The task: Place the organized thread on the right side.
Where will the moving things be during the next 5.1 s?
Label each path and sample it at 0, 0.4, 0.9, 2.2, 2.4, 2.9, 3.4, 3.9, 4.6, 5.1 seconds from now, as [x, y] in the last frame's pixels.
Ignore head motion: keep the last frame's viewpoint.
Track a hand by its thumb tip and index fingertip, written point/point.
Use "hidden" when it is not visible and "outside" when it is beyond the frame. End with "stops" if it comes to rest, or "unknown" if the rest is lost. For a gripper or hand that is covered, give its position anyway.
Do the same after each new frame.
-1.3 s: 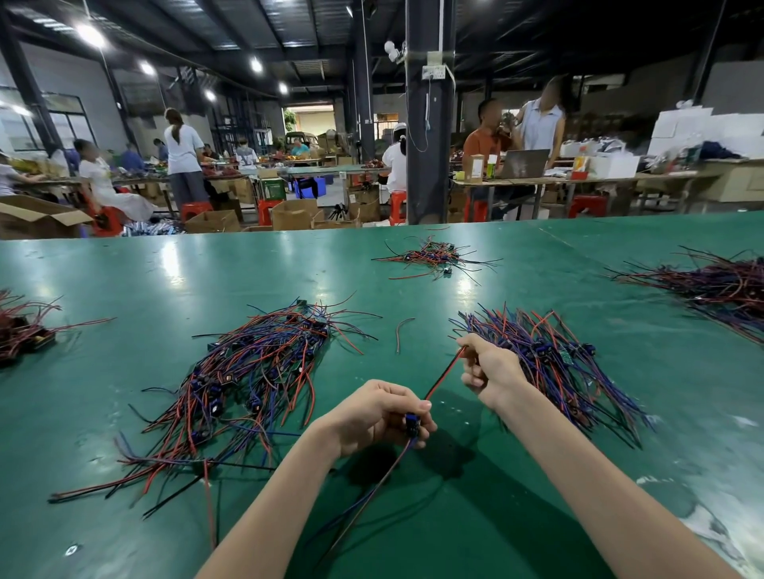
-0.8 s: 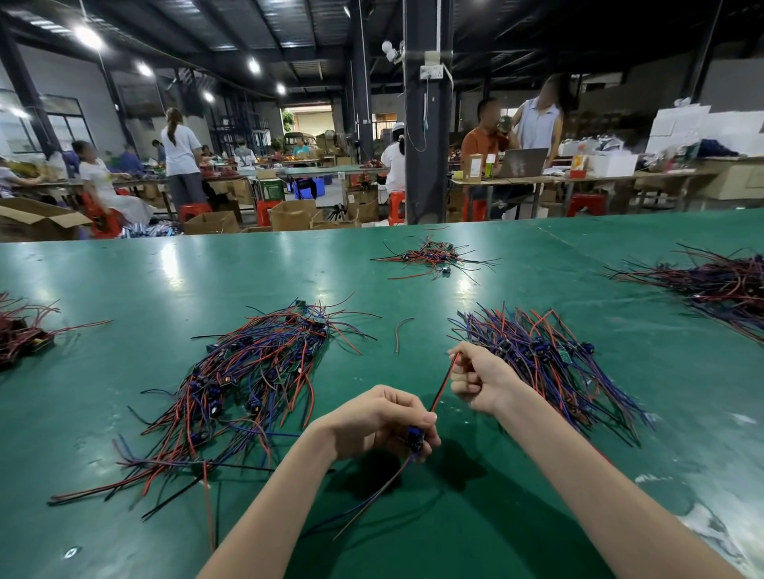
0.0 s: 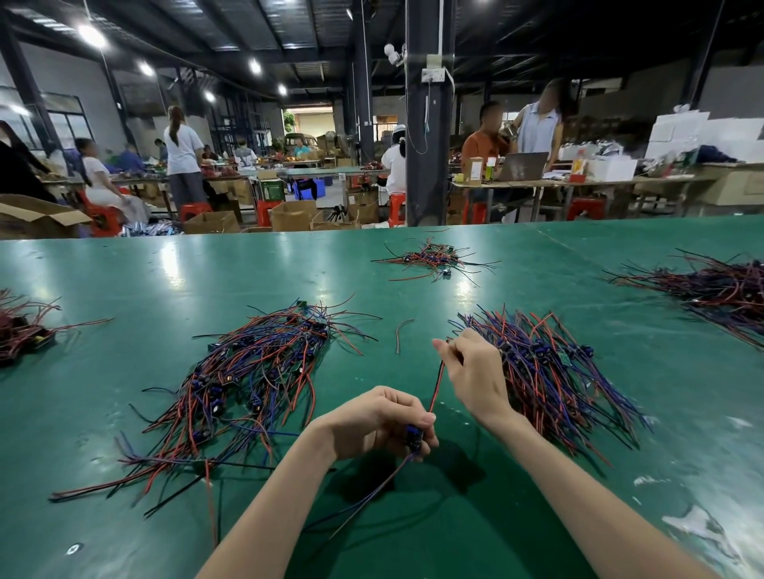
red and blue wire harness with small connector: [413, 437] [394, 389] [388, 379] [383, 372] [383, 369] [361, 358] [346, 354] [330, 355] [380, 363] [381, 366]
left hand: [436, 420]/[426, 429] [402, 370]/[404, 382] [384, 352]/[395, 366] [395, 375]/[396, 392] [396, 370]/[399, 388] [371, 356]/[375, 368] [356, 350]/[361, 362] [336, 344]/[342, 355] [392, 361]/[393, 376] [395, 370]/[395, 384]
right hand: [436, 341]/[455, 365] [416, 350]/[411, 378] [386, 390]/[395, 401] [386, 405]/[396, 413] [391, 400]/[399, 408] [384, 404]/[396, 412] [384, 406]/[393, 413] [384, 411]/[388, 413] [386, 385]/[388, 404] [388, 392]/[392, 408]

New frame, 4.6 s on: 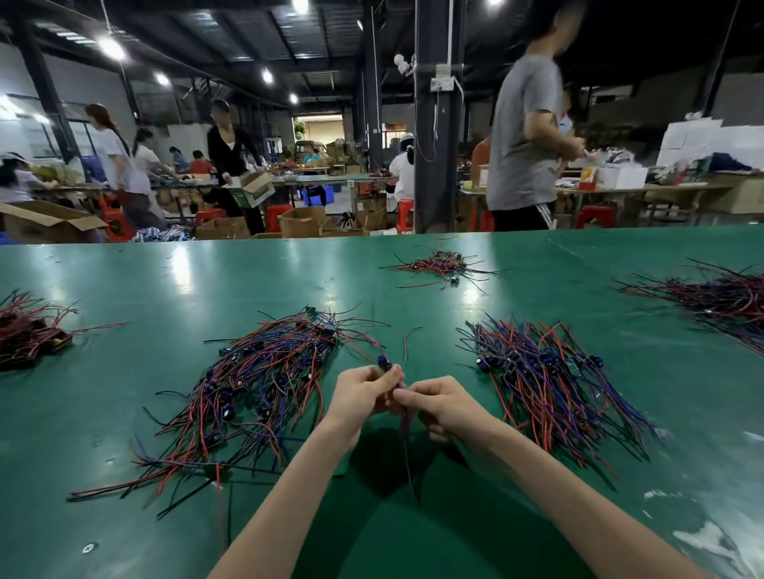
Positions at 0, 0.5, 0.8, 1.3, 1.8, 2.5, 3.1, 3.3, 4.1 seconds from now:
red and blue wire harness with small connector: [388, 370] [388, 373] [372, 366] [348, 359] [336, 356] [334, 354] [386, 370] [387, 370] [494, 299]
left hand: [400, 368]/[401, 383] [403, 376]/[402, 390] [385, 366]/[387, 375] [357, 355]/[359, 368] [348, 352]/[350, 365] [343, 351]/[346, 364] [400, 372]/[401, 385] [403, 372]/[402, 386] [393, 368]/[396, 369]
right hand: [393, 392]/[395, 410] [395, 399]/[399, 415] [394, 408]/[397, 416] [390, 411]/[395, 419] [390, 412]/[396, 419] [392, 414]/[385, 415] [389, 403]/[396, 414] [393, 405]/[405, 414] [493, 326]/[488, 336]

